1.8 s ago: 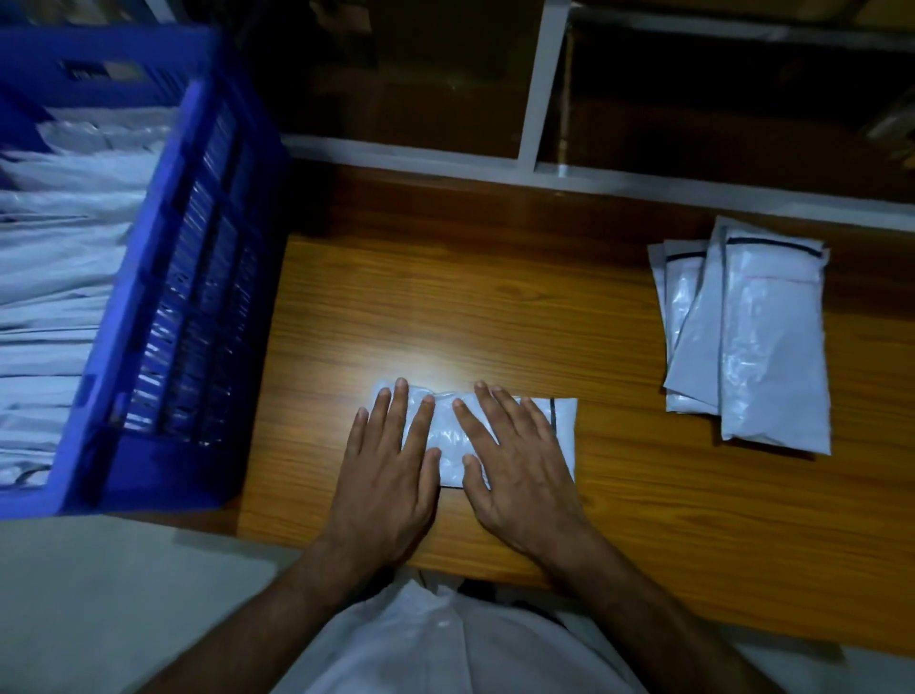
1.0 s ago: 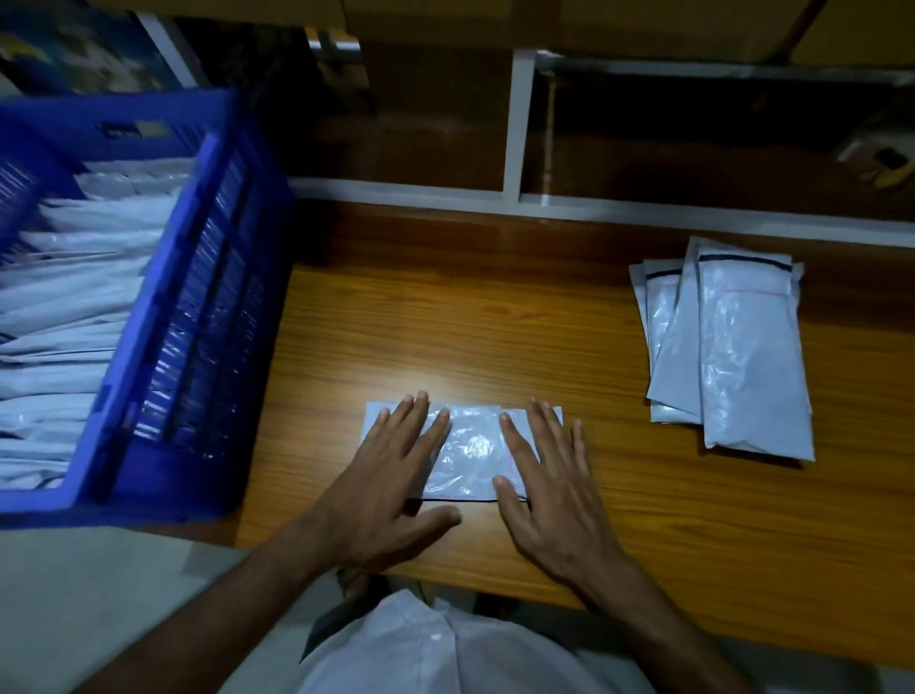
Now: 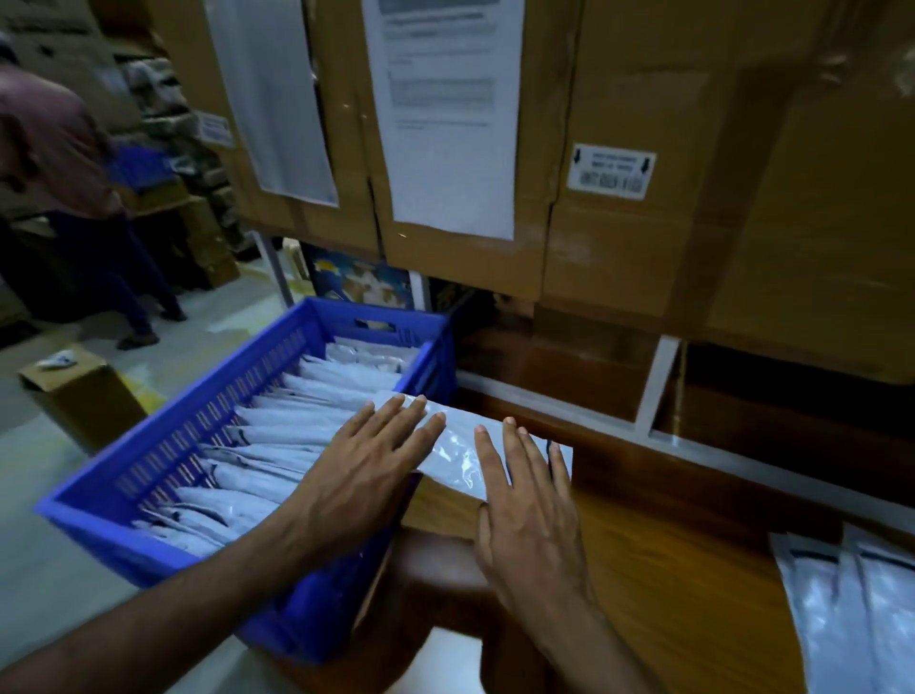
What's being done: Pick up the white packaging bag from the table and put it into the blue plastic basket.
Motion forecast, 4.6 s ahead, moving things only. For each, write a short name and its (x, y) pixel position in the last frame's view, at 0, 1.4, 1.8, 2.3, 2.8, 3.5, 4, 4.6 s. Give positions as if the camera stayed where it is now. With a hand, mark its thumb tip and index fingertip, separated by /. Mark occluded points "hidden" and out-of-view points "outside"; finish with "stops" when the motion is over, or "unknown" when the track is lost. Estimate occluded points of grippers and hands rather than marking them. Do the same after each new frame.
white packaging bag: (465, 451) (353, 332) (351, 364) (356, 374) (346, 378) (321, 345) hidden hidden
white packaging bag: (889, 622) (889, 622) (889, 622) (889, 622) (889, 622) (889, 622) (889, 622) outside
left hand: (397, 464)/(435, 414) (349, 364)/(362, 358) (336, 400)/(342, 400) (347, 384)/(361, 376) (332, 395)/(349, 382) (337, 365)/(365, 329) (564, 479)/(603, 415) (871, 655)/outside
right hand: (478, 523)/(487, 435) (380, 359)/(376, 320) (368, 392)/(369, 352) (359, 392)/(372, 372) (345, 399)/(370, 383) (363, 368)/(395, 332) (592, 510)/(644, 460) outside

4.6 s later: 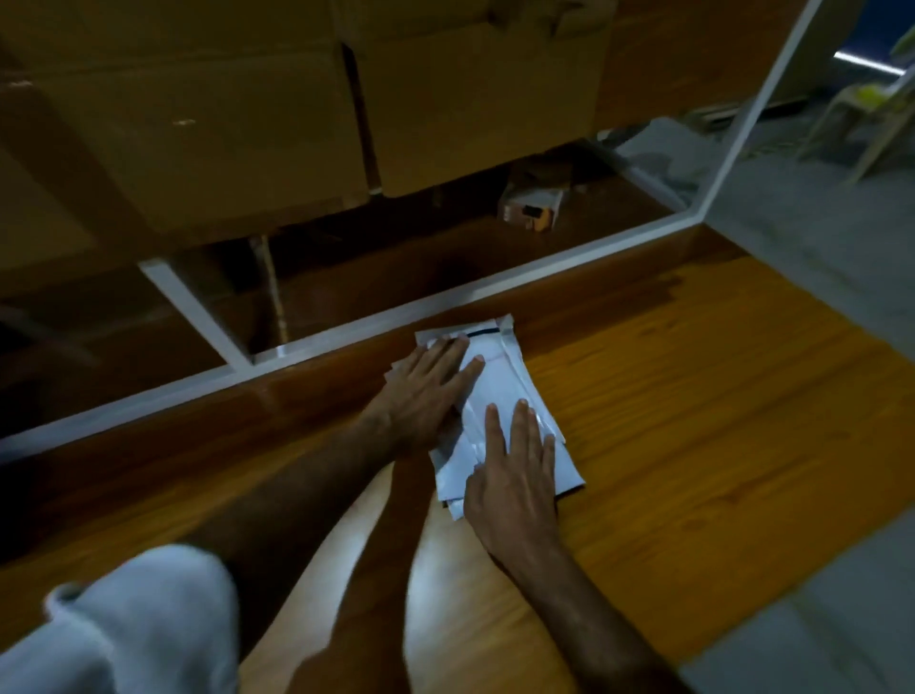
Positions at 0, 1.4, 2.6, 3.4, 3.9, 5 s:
white packaging bag: (489, 408) outside outside outside outside outside
left hand: (461, 421)/(482, 352) outside/(208, 683) outside/(196, 662) outside outside outside/(172, 683)
right hand: (468, 473)/(498, 410) outside/(257, 661) outside/(270, 645) outside/(263, 668) outside/(216, 642) outside/(217, 636)

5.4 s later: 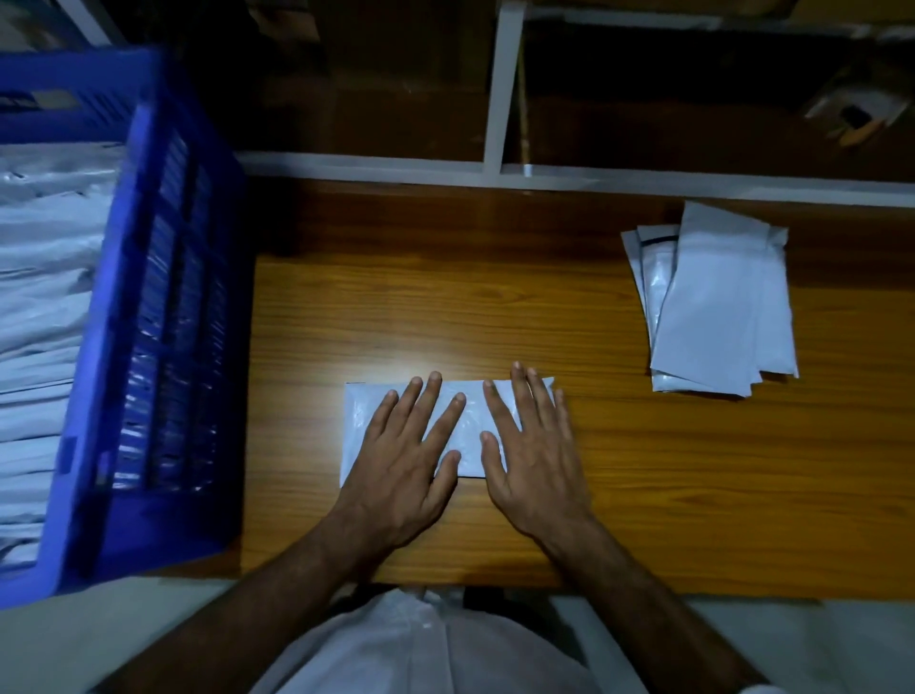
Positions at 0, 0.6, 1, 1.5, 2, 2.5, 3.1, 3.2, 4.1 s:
white packaging bag: (450, 429) (447, 427) (401, 313) (68, 221) outside (14, 132) (76, 190) (46, 187) (67, 214)
left hand: (452, 450)/(453, 394) (405, 466)/(417, 399) (304, 362)/(361, 279) outside outside outside/(18, 191) (40, 253)/(58, 244) (14, 219)/(28, 215) (30, 239)/(61, 208)
right hand: (490, 432)/(495, 378) (480, 463)/(459, 395) (452, 362)/(423, 272) (129, 281)/(68, 184) (9, 166)/outside (54, 144)/(33, 100) (101, 214)/(72, 174) (100, 227)/(78, 179) (60, 231)/(95, 195)

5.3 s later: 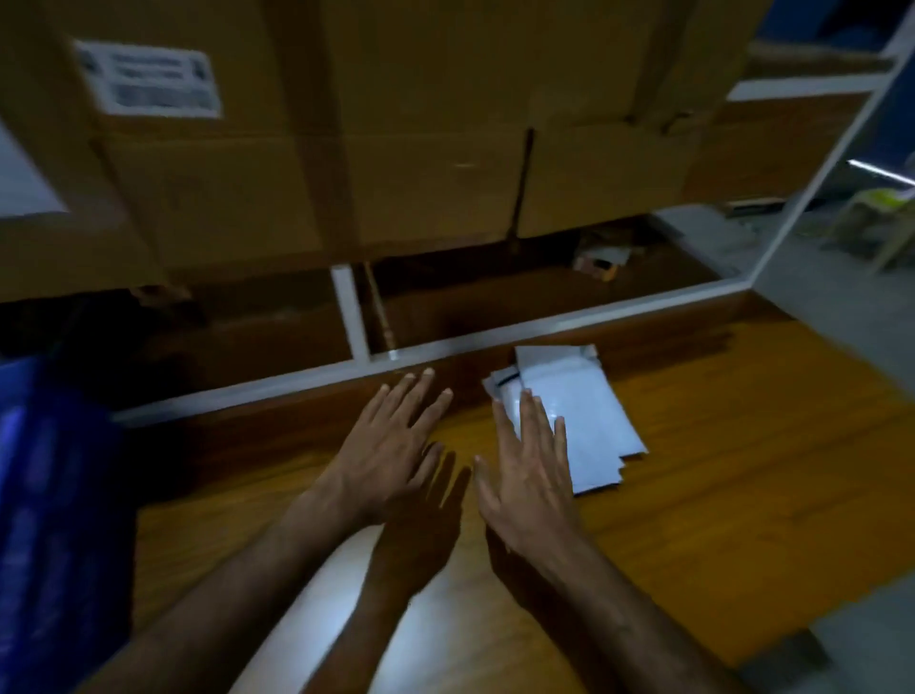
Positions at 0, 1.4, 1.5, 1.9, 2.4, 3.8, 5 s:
white packaging bag: (575, 408) (463, 595) (461, 608) (454, 610) (453, 608) (473, 598) (434, 568)
left hand: (460, 438)/(461, 382) (432, 675)/(414, 608) (431, 679)/(408, 611) (413, 631)/(392, 574) (421, 622)/(400, 565) (403, 667)/(420, 553) (406, 603)/(383, 550)
right hand: (485, 452)/(511, 396) (518, 624)/(468, 570) (507, 643)/(463, 573) (451, 626)/(431, 563) (447, 620)/(433, 560) (509, 611)/(467, 525) (443, 586)/(424, 531)

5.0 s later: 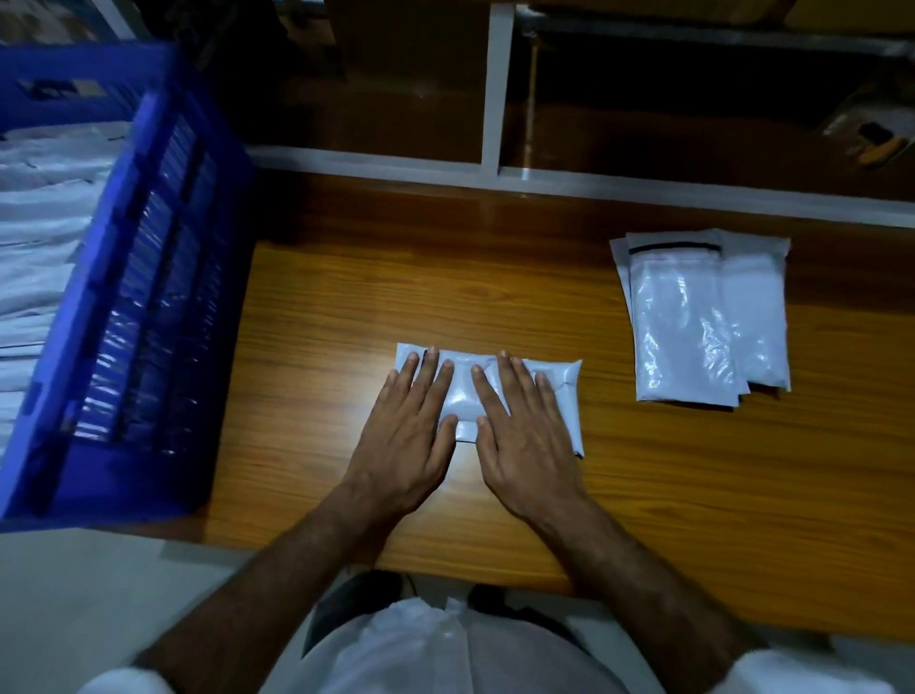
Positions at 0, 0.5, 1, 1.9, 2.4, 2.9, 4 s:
white packaging bag: (483, 401) (489, 399) (491, 404) (193, 215) outside (19, 109) (90, 184)
left hand: (447, 418)/(443, 365) (476, 416)/(486, 363) (453, 422)/(459, 371) (83, 290)/(121, 194) outside outside/(25, 178) (62, 195)/(88, 180)
right hand: (486, 420)/(486, 366) (524, 411)/(538, 361) (499, 452)/(505, 378) (258, 277)/(193, 175) (68, 198)/(6, 128) (56, 107)/(22, 59) (85, 203)/(105, 169)

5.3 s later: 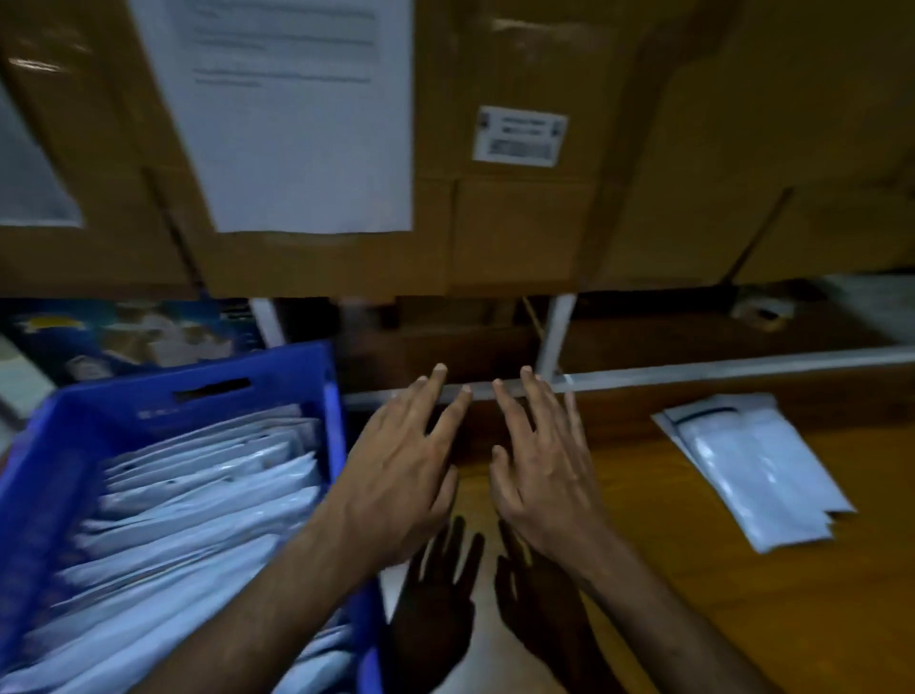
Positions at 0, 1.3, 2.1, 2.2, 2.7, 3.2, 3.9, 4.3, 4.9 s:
white packaging bag: (746, 472) (768, 460) (675, 624) (678, 633) (671, 639) (663, 638) (670, 639) (669, 640) (681, 639)
left hand: (457, 459)/(463, 382) (709, 457)/(719, 426) (667, 681)/(641, 620) (664, 690)/(644, 628) (630, 643)/(600, 588) (629, 638)/(595, 585) (649, 634)/(612, 579) (640, 644)/(600, 584) (654, 682)/(641, 599)
right hand: (494, 447)/(498, 379) (753, 495)/(751, 462) (715, 646)/(683, 609) (708, 671)/(674, 615) (670, 654)/(642, 590) (663, 650)/(638, 589) (687, 643)/(662, 583) (668, 649)/(645, 589) (702, 676)/(669, 585)

